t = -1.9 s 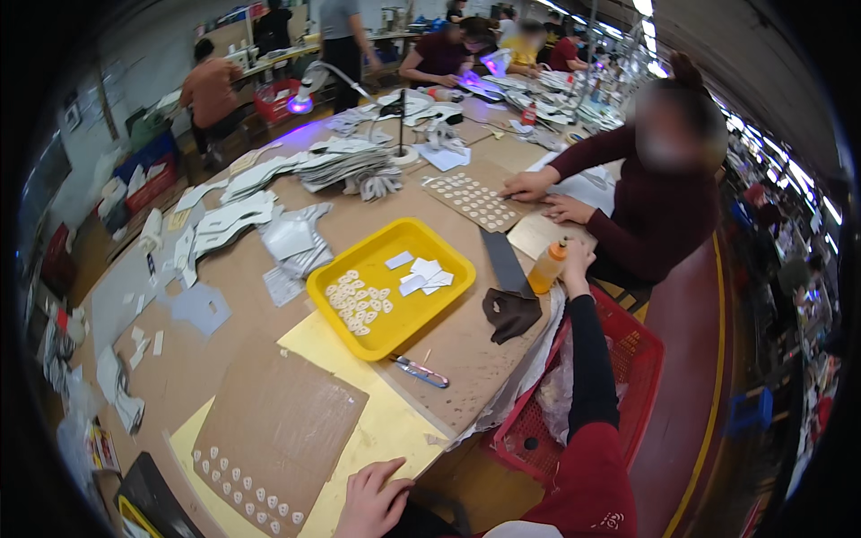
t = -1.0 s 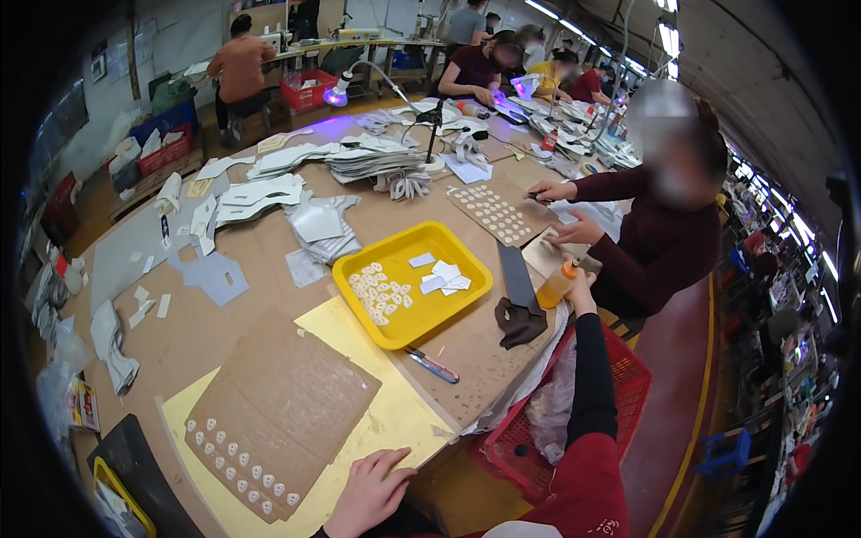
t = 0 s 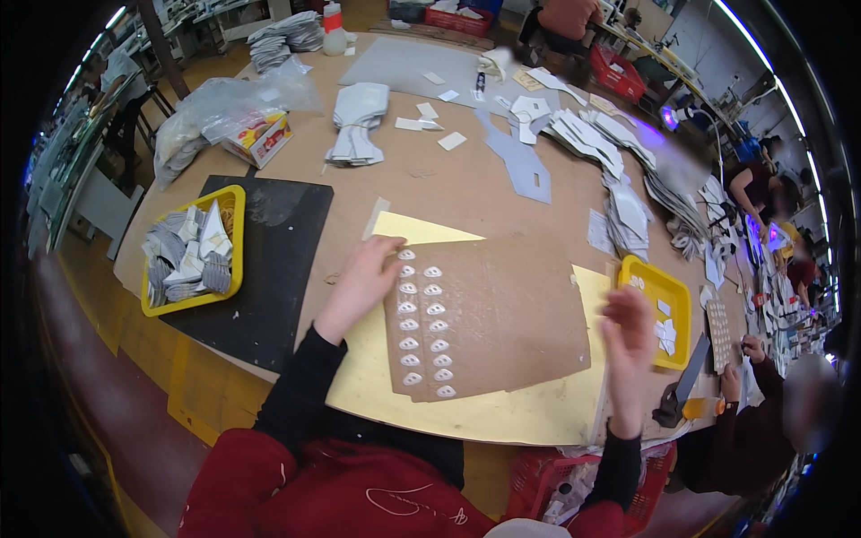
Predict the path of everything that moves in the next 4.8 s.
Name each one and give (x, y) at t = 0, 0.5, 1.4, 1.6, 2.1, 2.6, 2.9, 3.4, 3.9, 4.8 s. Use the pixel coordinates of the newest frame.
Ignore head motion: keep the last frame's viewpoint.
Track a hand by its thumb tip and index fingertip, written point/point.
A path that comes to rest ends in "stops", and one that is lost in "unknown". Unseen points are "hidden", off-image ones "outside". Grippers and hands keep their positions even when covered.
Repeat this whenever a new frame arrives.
thread snips: (622, 388) (622, 388) (622, 388) (622, 388) (626, 386) (501, 318) (461, 284) (466, 285) (457, 283) (458, 280)
left hand: (399, 262)/(399, 243) (410, 271)/(412, 242) (417, 276)/(425, 261) (407, 271)/(415, 258) (419, 272)/(424, 264) (425, 282)/(428, 271) (425, 281)/(427, 272) (428, 286)/(425, 278) stops
right hand: (605, 322)/(620, 287) (444, 282)/(435, 245) (467, 269)/(463, 229) (554, 280)/(558, 253) (628, 390)/(632, 389) (497, 320)/(501, 317) (461, 288)/(472, 284) (461, 287)/(471, 285) (456, 286)/(466, 282) (454, 284)/(463, 279)

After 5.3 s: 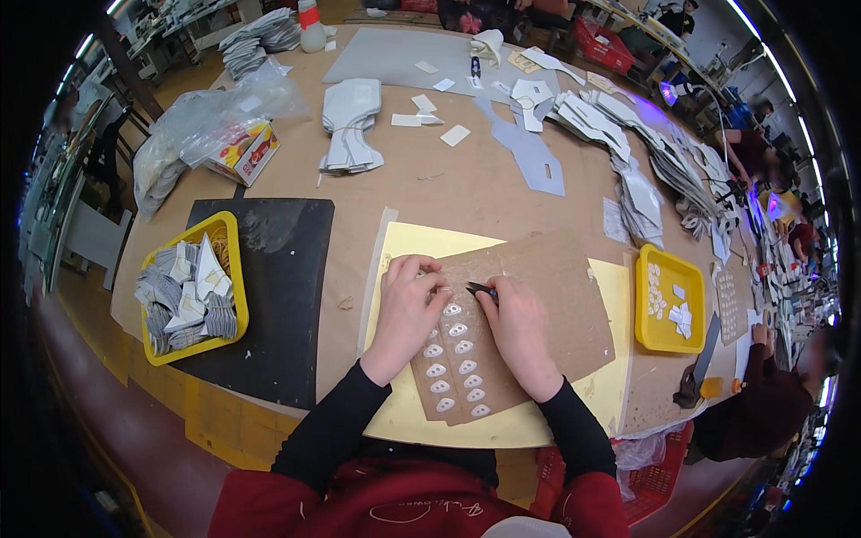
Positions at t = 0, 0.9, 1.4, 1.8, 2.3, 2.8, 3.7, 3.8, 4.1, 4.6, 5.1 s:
thread snips: (484, 291) (483, 291) (492, 289) (483, 312) (482, 310) (489, 306) (489, 338) (488, 334) (487, 332) (506, 345) (506, 345)
small white patch: (452, 309) (452, 309) (452, 309) (452, 309) (454, 308) (460, 306) (460, 280) (465, 279) (460, 275) (520, 331) (643, 397)
left hand: (445, 295)/(440, 289) (422, 278)/(436, 257) (436, 290)/(440, 299) (451, 310)/(445, 301) (450, 319)/(445, 304) (444, 308)/(446, 302) (442, 287)/(443, 276) (444, 287)/(445, 277) (442, 285)/(446, 270) (468, 334)/(496, 315) (466, 363)/(481, 307)
right hand: (483, 296)/(493, 289) (482, 298)/(491, 291) (489, 291)/(495, 287) (482, 314)/(490, 309) (479, 312)/(486, 308) (482, 308)/(492, 304) (513, 327)/(518, 323) (502, 335)/(509, 326) (488, 344)/(497, 329) (505, 328)/(496, 324) (613, 393)/(616, 392)

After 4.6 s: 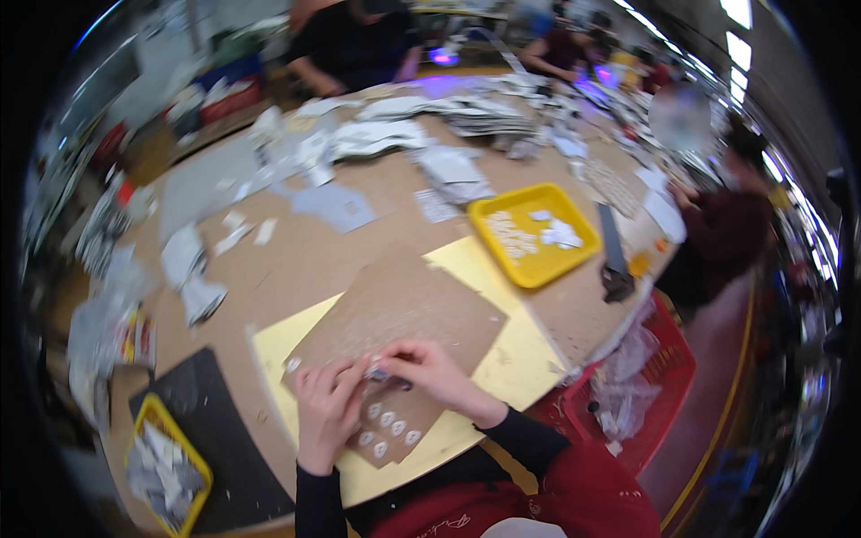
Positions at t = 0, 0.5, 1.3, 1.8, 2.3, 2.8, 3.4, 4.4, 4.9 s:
small white patch: (375, 364) (511, 347) hidden hidden hidden hidden hidden hidden hidden
left hand: (359, 387)/(364, 360) (374, 410)/(343, 363) (325, 365)/(288, 324) (331, 359)/(295, 323) (491, 388)/(447, 338) (476, 390)/(441, 349) (499, 419)/(505, 402) (498, 420)/(505, 405) (476, 406)/(474, 388)
right hand: (382, 364)/(375, 365) (518, 352)/(521, 350) (639, 276)/(639, 275) (662, 271)/(660, 268) (521, 389)/(515, 371) (522, 387)/(515, 379) (675, 274)/(679, 276) (649, 257)/(653, 244) (646, 252)/(650, 248)

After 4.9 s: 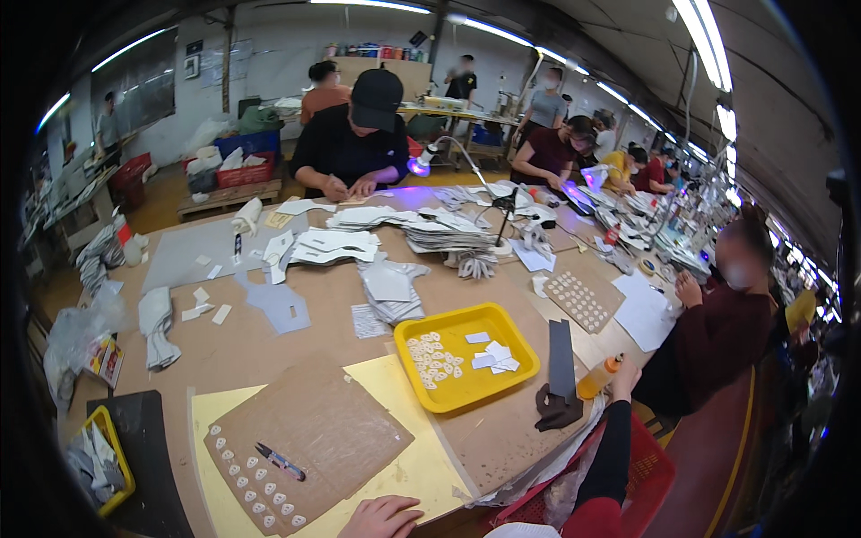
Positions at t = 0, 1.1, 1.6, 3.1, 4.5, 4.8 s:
left hand: (400, 510)/(401, 494) (323, 516)/(327, 504) (202, 420)/(200, 406) (252, 463)/(254, 455) (259, 470)/(256, 460) (253, 467)/(250, 461)
right hand: (615, 363)/(619, 358) (672, 307)/(672, 300) (330, 435)/(325, 423) (293, 459)/(304, 457) (281, 464)/(290, 462) (284, 461)/(295, 459)

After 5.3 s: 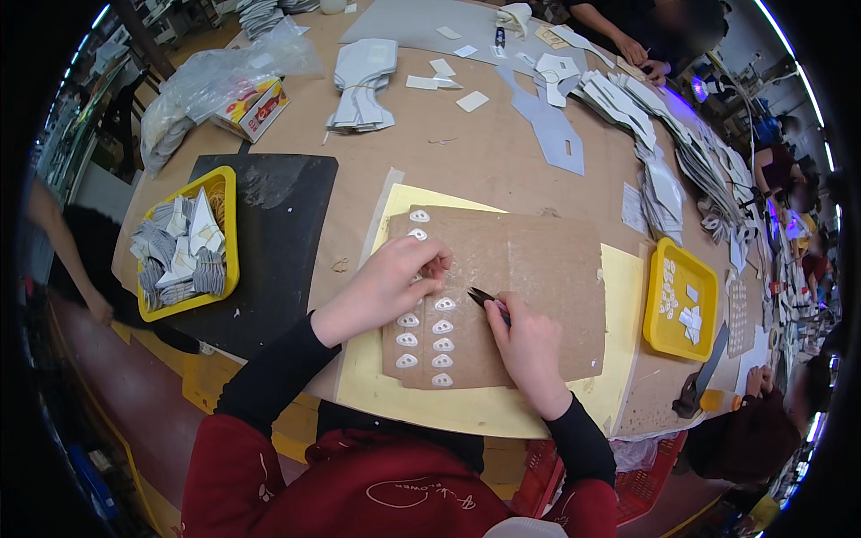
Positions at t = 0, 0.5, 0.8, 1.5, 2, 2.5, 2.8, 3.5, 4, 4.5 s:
thread snips: (490, 303) (495, 307) (484, 318) (479, 317) (483, 315) (481, 317) (487, 311) (623, 392) (628, 402) (628, 402)
left hand: (438, 282)/(442, 267) (425, 257)/(450, 246) (441, 294)/(450, 279) (438, 318)/(448, 295) (435, 317)/(443, 298) (435, 303)/(431, 293) (416, 258)/(420, 239) (405, 276)/(424, 215) (521, 399)/(527, 329) (517, 421)/(529, 340)
right hand: (488, 307)/(499, 306) (492, 308)/(499, 307) (483, 319)/(491, 318) (478, 317)/(485, 316) (481, 317)/(490, 314) (481, 318)/(490, 318) (483, 313)/(492, 309) (617, 388)/(628, 385) (525, 411)/(545, 382) (512, 409)/(517, 387)

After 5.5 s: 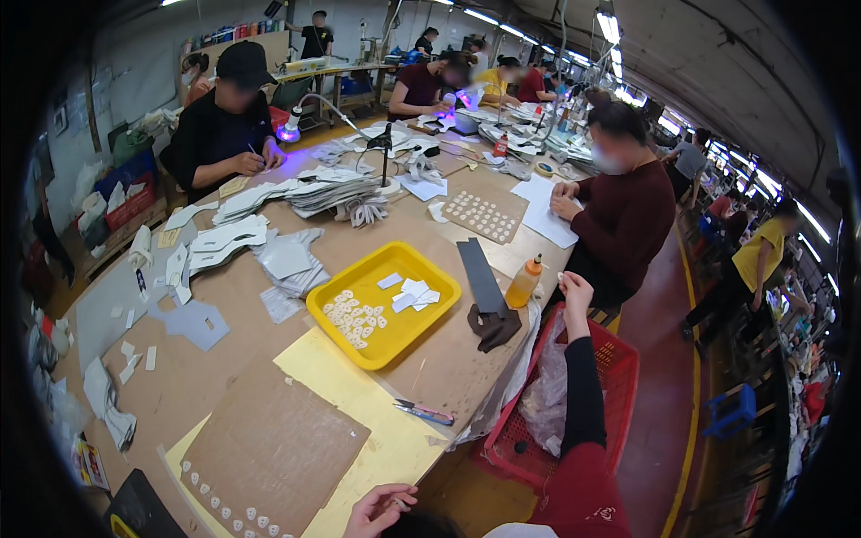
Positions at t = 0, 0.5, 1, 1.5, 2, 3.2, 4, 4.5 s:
left hand: (392, 511)/(397, 487) (378, 495)/(382, 479) (376, 490)/(382, 475) (376, 456)/(403, 434) (371, 461)/(409, 432) (414, 462)/(428, 449) (405, 468)/(414, 453) (401, 471)/(410, 457)
right hand: (562, 276)/(561, 272) (548, 279)/(545, 276) (556, 271)/(554, 266) (442, 469)/(425, 461) (440, 471)/(417, 472) (539, 355)/(547, 347) (559, 289)/(564, 280) (542, 291)/(546, 281)

